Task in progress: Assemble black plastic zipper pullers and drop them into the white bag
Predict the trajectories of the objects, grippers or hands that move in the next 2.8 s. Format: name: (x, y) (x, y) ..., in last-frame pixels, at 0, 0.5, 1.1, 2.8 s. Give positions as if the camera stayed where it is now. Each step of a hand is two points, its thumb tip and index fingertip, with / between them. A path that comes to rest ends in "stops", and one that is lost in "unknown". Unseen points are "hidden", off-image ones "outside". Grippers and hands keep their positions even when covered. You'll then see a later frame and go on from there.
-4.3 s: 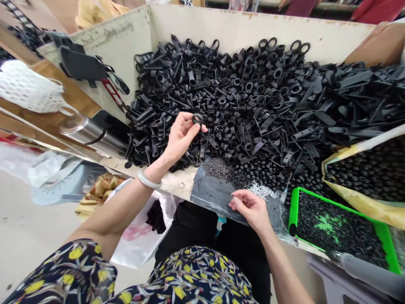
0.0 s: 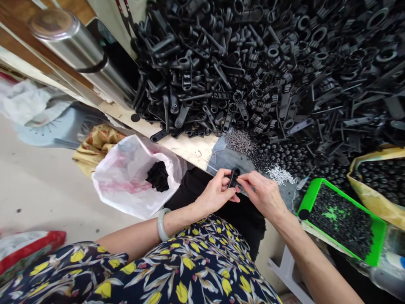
black plastic ring puller: (234, 177) (234, 177) (234, 177) (233, 160)
left hand: (238, 190)/(235, 177) (238, 190)/(235, 177) (236, 192)/(235, 177) (237, 168)/(232, 162)
right hand: (241, 180)/(240, 184) (242, 180)/(240, 181) (240, 182)/(239, 187) (291, 201)/(290, 184)

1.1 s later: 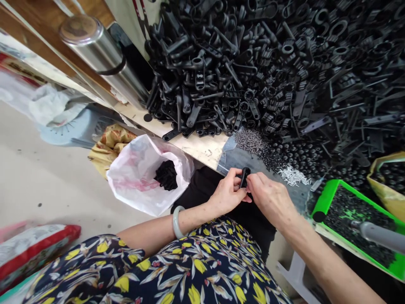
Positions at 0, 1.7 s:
black plastic ring puller: (244, 177) (245, 160)
left hand: (247, 193)/(245, 177) (249, 168)/(243, 162)
right hand: (251, 182)/(250, 187) (310, 202)/(308, 185)

